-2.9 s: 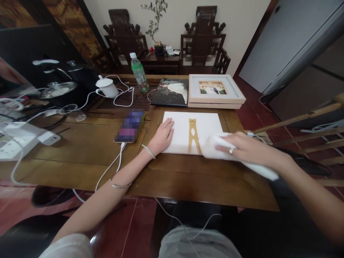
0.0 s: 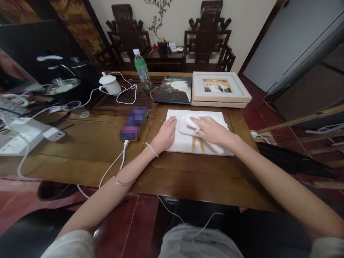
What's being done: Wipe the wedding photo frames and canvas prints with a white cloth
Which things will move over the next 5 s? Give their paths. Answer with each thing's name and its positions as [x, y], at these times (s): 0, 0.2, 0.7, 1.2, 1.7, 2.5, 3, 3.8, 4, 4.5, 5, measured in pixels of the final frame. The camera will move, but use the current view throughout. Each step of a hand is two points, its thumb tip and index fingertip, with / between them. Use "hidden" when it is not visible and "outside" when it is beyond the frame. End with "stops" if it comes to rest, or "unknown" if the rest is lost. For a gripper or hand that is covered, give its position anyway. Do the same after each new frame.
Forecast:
white cloth: [195, 126] [199, 115] [196, 138] [183, 110] [205, 111] [217, 123] [219, 134] [215, 110] [218, 128] stops
left hand: [174, 128]/[178, 121] [175, 125]/[179, 119] [175, 120]/[178, 118] [176, 129]/[180, 121] stops
right hand: [200, 128]/[191, 127] [191, 120]/[184, 119] [199, 148]/[192, 151] [175, 108]/[176, 111] [197, 104]/[200, 106] [210, 122]/[216, 127] [214, 134]/[228, 140] [209, 104]/[216, 110] [212, 125]/[224, 133] [210, 127]/[223, 134] [210, 126]/[220, 134]

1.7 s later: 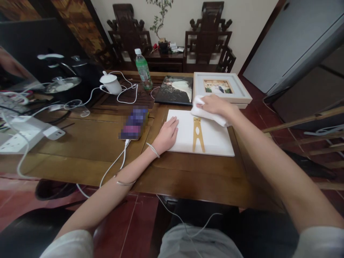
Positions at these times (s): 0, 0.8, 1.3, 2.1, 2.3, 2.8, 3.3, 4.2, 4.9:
white cloth: [206, 111] [217, 123] [219, 134] [216, 110] [218, 129] [218, 132] [219, 131] [205, 122] [199, 116]
right hand: [198, 104]/[201, 106] [211, 123]/[216, 127] [215, 134]/[228, 141] [209, 105]/[217, 111] [213, 126]/[225, 134] [211, 127]/[224, 134] [211, 126]/[220, 135] [189, 130]/[196, 136] [187, 109]/[194, 117]

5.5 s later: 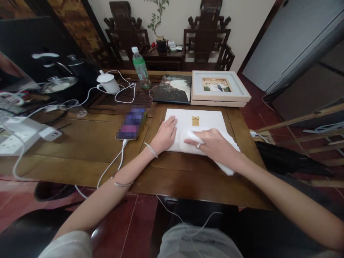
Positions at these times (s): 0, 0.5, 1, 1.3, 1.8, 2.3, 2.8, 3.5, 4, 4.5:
white cloth: [200, 139] [198, 125] [196, 125] [196, 116] [194, 129] [182, 130] [193, 116] [205, 110] [226, 146] [214, 110]
left hand: [176, 128]/[179, 121] [175, 128]/[179, 121] [174, 128]/[179, 121] [173, 128]/[181, 120] [174, 129]/[179, 121] [161, 113]/[169, 108] [175, 128]/[181, 121] stops
right hand: [185, 139]/[194, 146] [183, 126]/[189, 130] [182, 126]/[189, 129] [177, 117]/[184, 120] [180, 127]/[189, 131] [164, 137]/[172, 137] [182, 110]/[189, 112] [195, 104]/[202, 104] [219, 155]/[224, 155] [206, 106]/[215, 112]

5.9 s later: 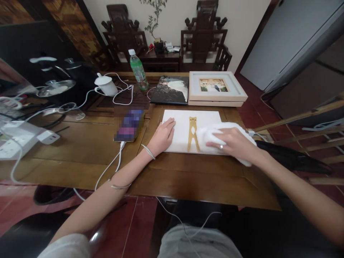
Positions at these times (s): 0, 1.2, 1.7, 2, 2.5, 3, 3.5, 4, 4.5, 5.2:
white cloth: [218, 137] [218, 147] [206, 114] [206, 121] [205, 128] [198, 125] [194, 129] [195, 134] [192, 116] [193, 135]
right hand: [207, 144]/[217, 147] [209, 162]/[218, 162] [196, 107]/[203, 114] [189, 125]/[196, 127] [190, 134]/[198, 132] [180, 131]/[186, 129] [179, 133]/[185, 129] [175, 139]/[184, 140] [177, 116]/[183, 117] [174, 140]/[182, 139]

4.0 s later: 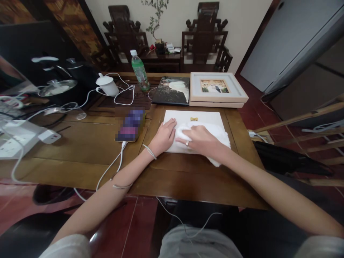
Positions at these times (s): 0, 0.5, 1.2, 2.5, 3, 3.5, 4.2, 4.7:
white cloth: [196, 135] [193, 117] [194, 135] [189, 116] [193, 131] [175, 111] [223, 139] [213, 114]
left hand: [174, 131]/[180, 124] [174, 130]/[179, 123] [174, 130]/[179, 123] [164, 116]/[170, 113] [174, 126]/[177, 119] [173, 129]/[179, 125] [174, 128]/[177, 121] [175, 129]/[178, 122]
right hand: [177, 139]/[185, 140] [178, 117]/[184, 117] [175, 141]/[183, 139] [168, 121]/[173, 121] [179, 136]/[190, 137] [159, 109]/[165, 107] [211, 145]/[219, 148] [201, 110]/[208, 116]

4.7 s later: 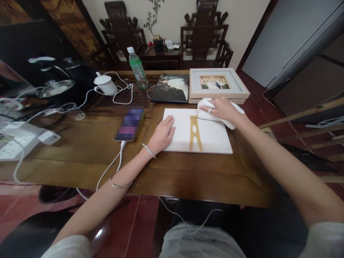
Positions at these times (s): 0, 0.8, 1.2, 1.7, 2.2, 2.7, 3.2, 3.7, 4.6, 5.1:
white cloth: [213, 111] [217, 126] [215, 116] [221, 132] [213, 122] [211, 127] [202, 133] [196, 116] [194, 116] [199, 139]
right hand: [201, 107]/[209, 113] [201, 121]/[212, 127] [200, 113]/[210, 120] [203, 134]/[215, 139] [195, 120]/[205, 127] [198, 124]/[211, 130] [180, 135]/[191, 139] [178, 114]/[187, 119] [175, 112]/[185, 116] [185, 155]/[182, 152]

